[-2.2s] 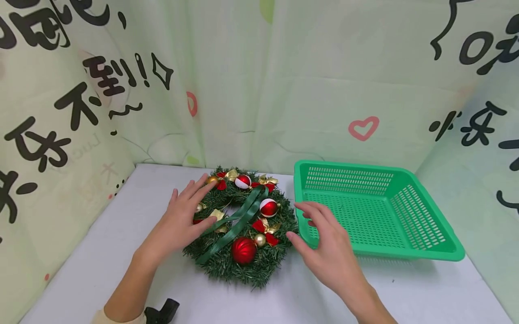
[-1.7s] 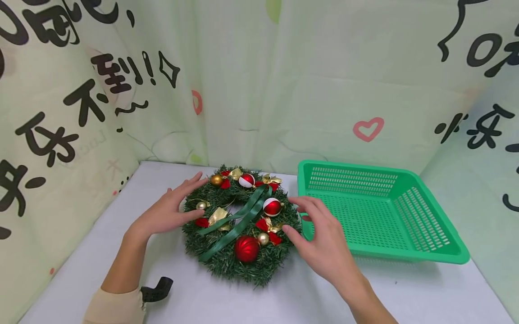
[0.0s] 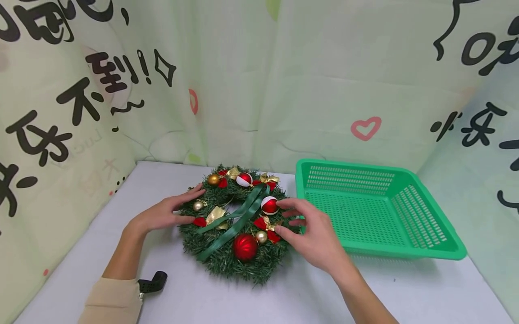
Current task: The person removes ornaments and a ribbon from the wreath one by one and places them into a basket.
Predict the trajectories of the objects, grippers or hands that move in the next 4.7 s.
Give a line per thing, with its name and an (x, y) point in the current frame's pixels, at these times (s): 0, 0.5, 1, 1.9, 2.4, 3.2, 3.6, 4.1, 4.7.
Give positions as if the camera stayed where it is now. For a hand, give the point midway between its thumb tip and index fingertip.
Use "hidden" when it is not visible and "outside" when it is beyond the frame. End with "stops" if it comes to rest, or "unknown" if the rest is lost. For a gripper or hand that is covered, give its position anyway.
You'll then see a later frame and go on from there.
small pale gold ball ornament: (261, 237) (261, 237) (261, 237) (261, 237) (261, 237) (261, 237) (262, 234) (264, 230) (268, 227)
right hand: (282, 216) (279, 220) (275, 226) (270, 233) (266, 236) (267, 236) (269, 234) (271, 231) (274, 228)

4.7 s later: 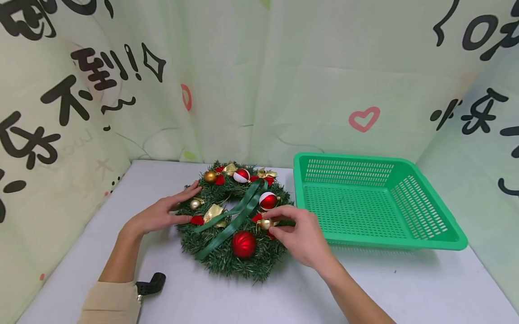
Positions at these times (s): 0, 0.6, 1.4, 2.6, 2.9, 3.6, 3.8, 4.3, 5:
small pale gold ball ornament: (266, 224) (275, 216) (288, 206) (311, 194) (312, 195) (318, 195) (318, 196) (320, 198) (310, 198)
right hand: (273, 224) (281, 217) (294, 206) (314, 194) (317, 194) (322, 194) (323, 195) (324, 197) (325, 199)

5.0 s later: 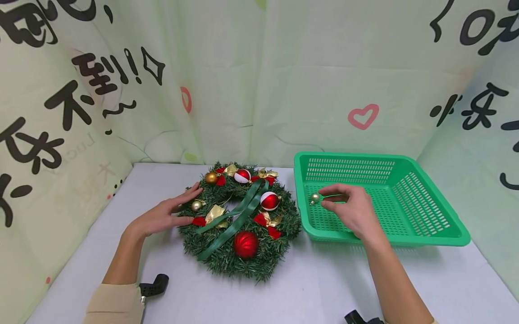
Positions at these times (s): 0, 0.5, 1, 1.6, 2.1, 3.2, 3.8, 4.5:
right hand: (326, 198) (326, 197) (326, 194) (321, 192) (314, 193) (298, 202) (287, 211) (272, 223)

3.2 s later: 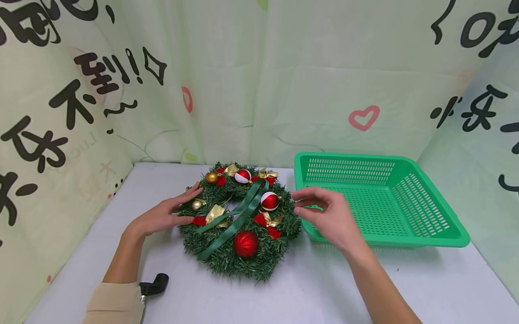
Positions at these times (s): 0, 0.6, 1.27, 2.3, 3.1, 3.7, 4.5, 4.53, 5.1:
right hand: (299, 203) (287, 211) (272, 223) (257, 238) (252, 243) (252, 245) (252, 245) (253, 245) (255, 242)

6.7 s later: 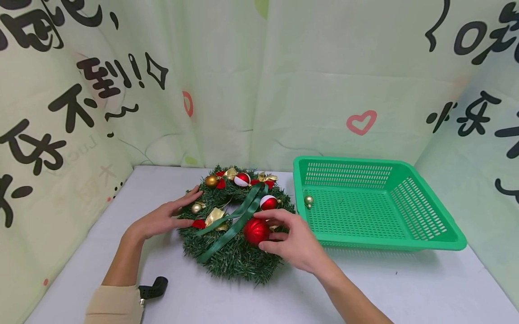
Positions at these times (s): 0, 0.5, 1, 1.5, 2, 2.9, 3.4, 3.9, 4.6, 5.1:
large red ball ornament: (256, 231) (263, 224) (270, 216) (282, 206) (292, 199) (312, 191) (315, 193) (317, 195) (314, 203) (338, 213)
right hand: (264, 229) (270, 222) (277, 215) (288, 205) (298, 197) (317, 188) (322, 188) (323, 191) stops

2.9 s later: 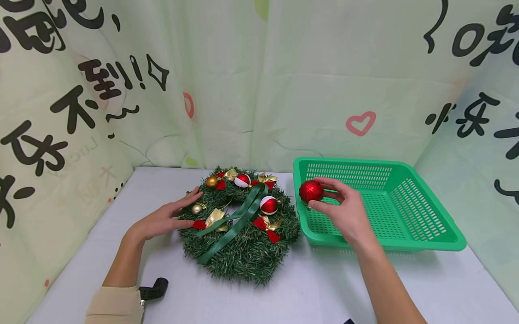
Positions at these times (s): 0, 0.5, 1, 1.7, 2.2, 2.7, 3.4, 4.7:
large red ball ornament: (311, 192) (315, 194) (317, 196) (313, 204) (337, 213) stops
right hand: (317, 188) (321, 189) (323, 192) (324, 194) (323, 194) (324, 192) (321, 190) (305, 196)

